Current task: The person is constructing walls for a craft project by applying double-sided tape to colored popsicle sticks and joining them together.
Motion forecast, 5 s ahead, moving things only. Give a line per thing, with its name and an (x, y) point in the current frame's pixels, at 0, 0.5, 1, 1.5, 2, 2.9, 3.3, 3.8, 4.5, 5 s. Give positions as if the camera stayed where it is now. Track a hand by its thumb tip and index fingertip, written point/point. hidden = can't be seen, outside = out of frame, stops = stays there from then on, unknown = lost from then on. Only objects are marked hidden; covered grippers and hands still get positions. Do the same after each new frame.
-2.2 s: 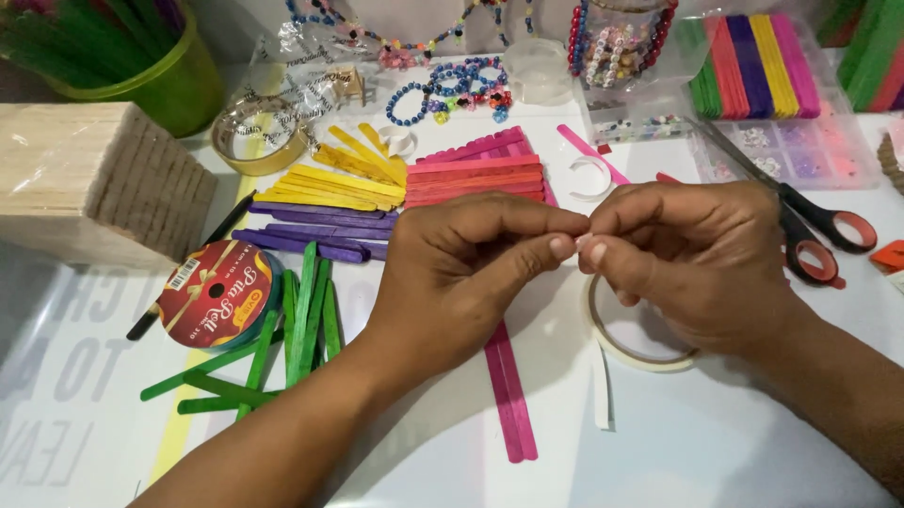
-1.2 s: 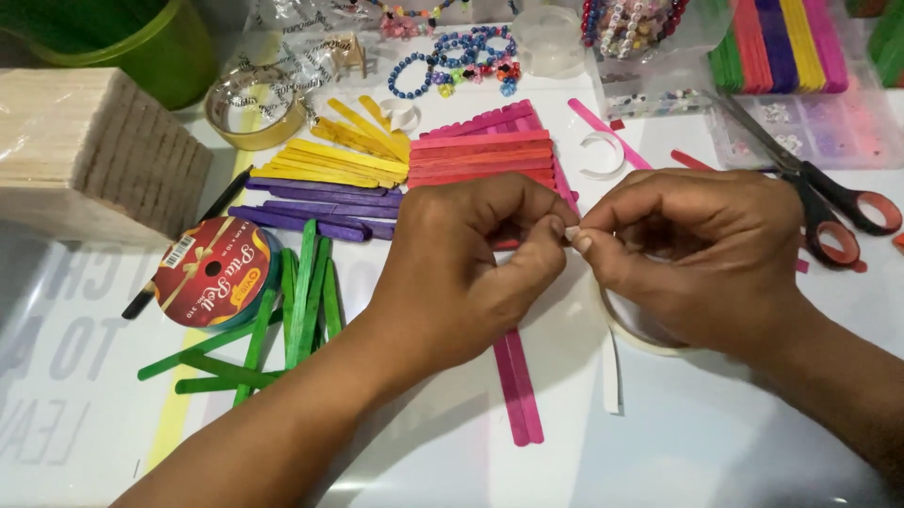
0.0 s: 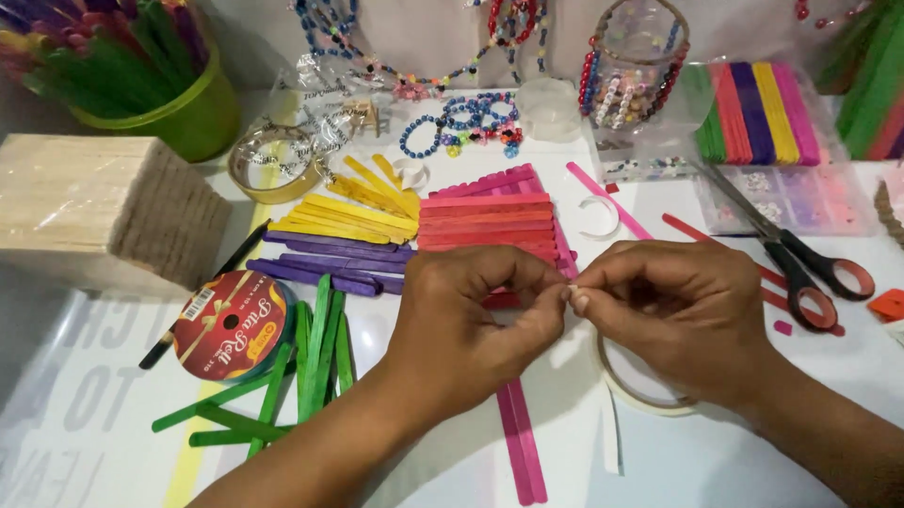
small pink popsicle stick piece with white tape: (571, 289) (581, 295) (577, 301) (578, 303) (573, 303) (576, 307) (572, 304) (574, 308) (584, 307) (581, 301)
left hand: (562, 293)/(559, 297) (559, 290)/(573, 295) (567, 301)/(565, 306) (570, 306)/(574, 310) (556, 303)/(566, 307) (564, 317)/(560, 318) (556, 308)/(564, 311) (563, 312)/(568, 314) (551, 308)/(565, 315) (579, 316)/(574, 306)
right hand: (573, 298)/(577, 297) (586, 303)/(596, 306) (580, 304)/(588, 315) (581, 312)/(592, 320) (575, 309)/(579, 317) (575, 308)/(585, 313) (576, 310)/(586, 310) (578, 312)/(581, 309) (590, 310)/(590, 306) (590, 305)/(589, 297)

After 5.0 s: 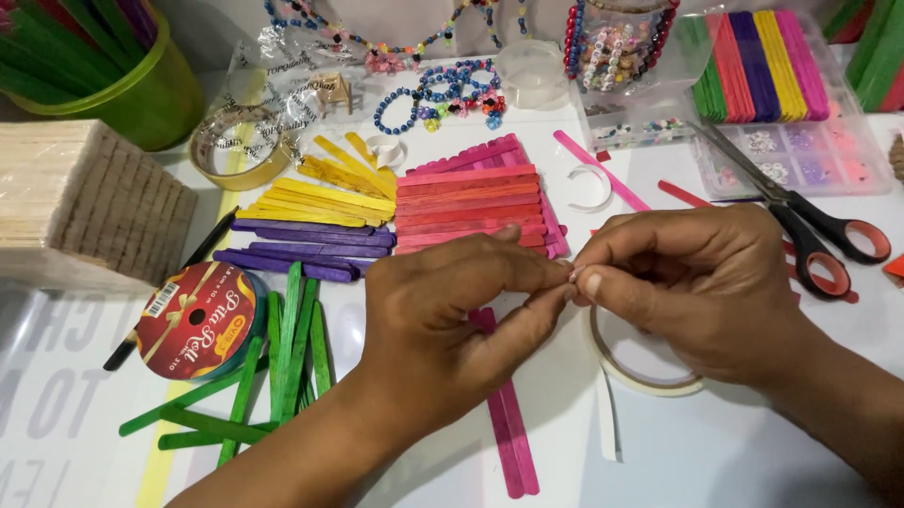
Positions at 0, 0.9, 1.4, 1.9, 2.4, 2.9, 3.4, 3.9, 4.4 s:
left hand: (568, 292)/(562, 281) (566, 298)/(571, 273) (556, 287)/(577, 267) (561, 286)/(564, 268) (562, 291)/(570, 259) (560, 289)/(567, 254) (560, 288)/(568, 262) (559, 292)/(573, 269) (565, 308)/(585, 288)
right hand: (583, 281)/(582, 272) (576, 291)/(583, 288) (586, 275)/(591, 294) (575, 287)/(571, 281) (574, 279)/(599, 265) (571, 279)/(586, 274) (582, 277)/(588, 271) (578, 281)/(595, 286) (592, 292)/(602, 299)

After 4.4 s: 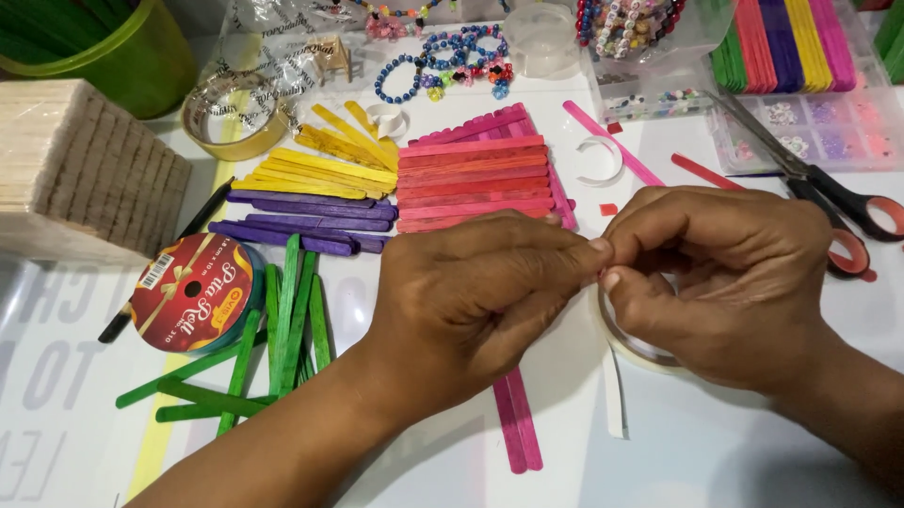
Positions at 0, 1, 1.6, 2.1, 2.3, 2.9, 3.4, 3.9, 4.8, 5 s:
small pink popsicle stick piece with white tape: (593, 258) (594, 258) (605, 273) (606, 273) (607, 276) (593, 264) (606, 277) (611, 270) (602, 262) (600, 260)
left hand: (581, 281)/(602, 261) (578, 268)/(588, 241) (589, 287)/(594, 264) (591, 293)/(595, 259) (594, 293)/(598, 263) (582, 272)/(589, 245) (596, 289)/(596, 267) (594, 290)/(599, 255) stops

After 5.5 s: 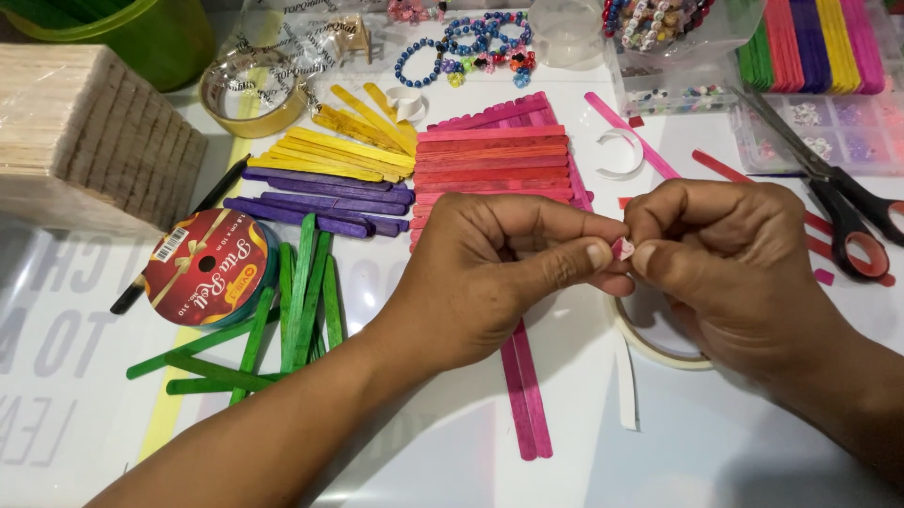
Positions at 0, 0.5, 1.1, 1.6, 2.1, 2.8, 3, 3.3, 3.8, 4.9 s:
small pink popsicle stick piece with white tape: (621, 248) (611, 241) (609, 254) (599, 256) (604, 240) (608, 235) (604, 233) (608, 233) (602, 241) (619, 252)
left hand: (607, 260)/(621, 240) (604, 250)/(613, 229) (603, 244)/(609, 256) (597, 230)/(577, 269) (591, 231)/(616, 230) (600, 243)/(604, 229) (592, 235)/(595, 234) (597, 234)/(600, 236) (588, 230)/(596, 244) (618, 258)/(615, 261)
right hand: (624, 252)/(631, 259) (605, 247)/(629, 249) (618, 264)/(611, 229) (598, 274)/(604, 233) (607, 249)/(609, 216) (606, 231)/(616, 217) (609, 240)/(616, 223) (615, 240)/(622, 223) (602, 234)/(613, 244) (618, 236)/(634, 244)

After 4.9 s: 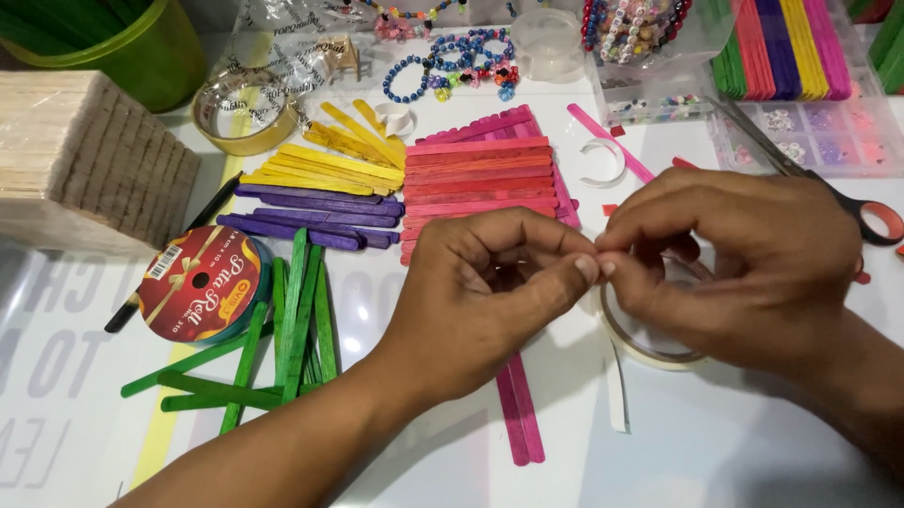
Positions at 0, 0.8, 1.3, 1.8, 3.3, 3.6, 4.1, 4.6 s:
small pink popsicle stick piece with white tape: (597, 260) (601, 268) (596, 265) (601, 278) (589, 257) (585, 244) (577, 250) (588, 241)
left hand: (595, 266)/(593, 268) (592, 271)/(591, 256) (581, 263)/(514, 240) (586, 280)/(510, 251) (581, 262)/(583, 242) (584, 268)/(583, 234) (581, 262)/(569, 244) (584, 268)/(583, 234)
right hand: (596, 244)/(612, 251) (604, 268)/(596, 240) (607, 276)/(598, 241) (605, 292)/(610, 257) (592, 260)/(599, 258) (591, 244)/(597, 244) (586, 268)/(583, 248) (594, 240)/(600, 235)

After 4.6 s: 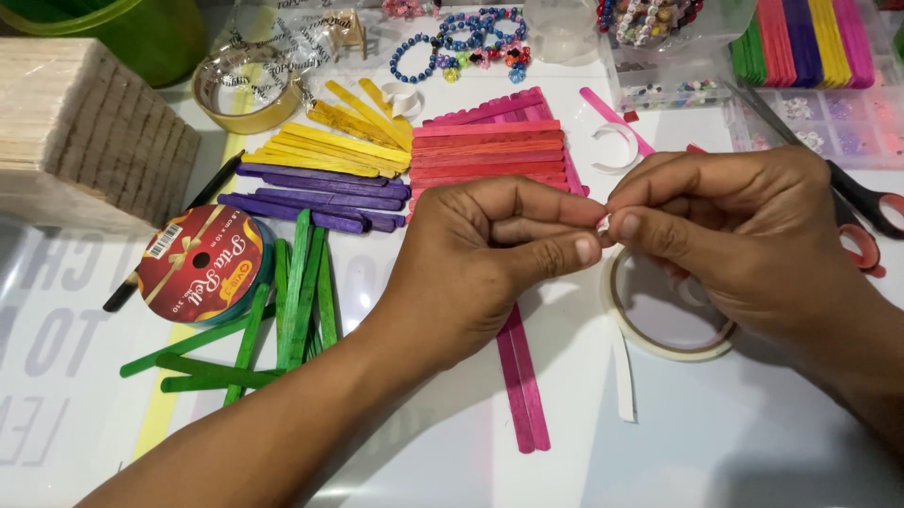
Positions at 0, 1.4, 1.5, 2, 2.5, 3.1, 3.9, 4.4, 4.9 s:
small pink popsicle stick piece with white tape: (603, 226) (600, 248) (594, 242) (606, 233) (613, 241) (597, 234) (617, 239) (626, 256) (610, 231)
left hand: (600, 252)/(599, 218) (578, 268)/(598, 261) (583, 260)/(593, 259) (593, 243)/(592, 241) (602, 255)/(590, 253) (576, 245)/(575, 241) (604, 244)/(607, 236) (623, 279)/(622, 233) (611, 254)/(603, 220)
right hand: (609, 225)/(614, 220) (599, 249)/(605, 238) (594, 242)/(609, 225) (599, 235)/(619, 239) (605, 242)/(630, 257) (611, 241)/(632, 226) (620, 224)/(623, 231) (629, 239)/(626, 254) (631, 217)/(640, 213)

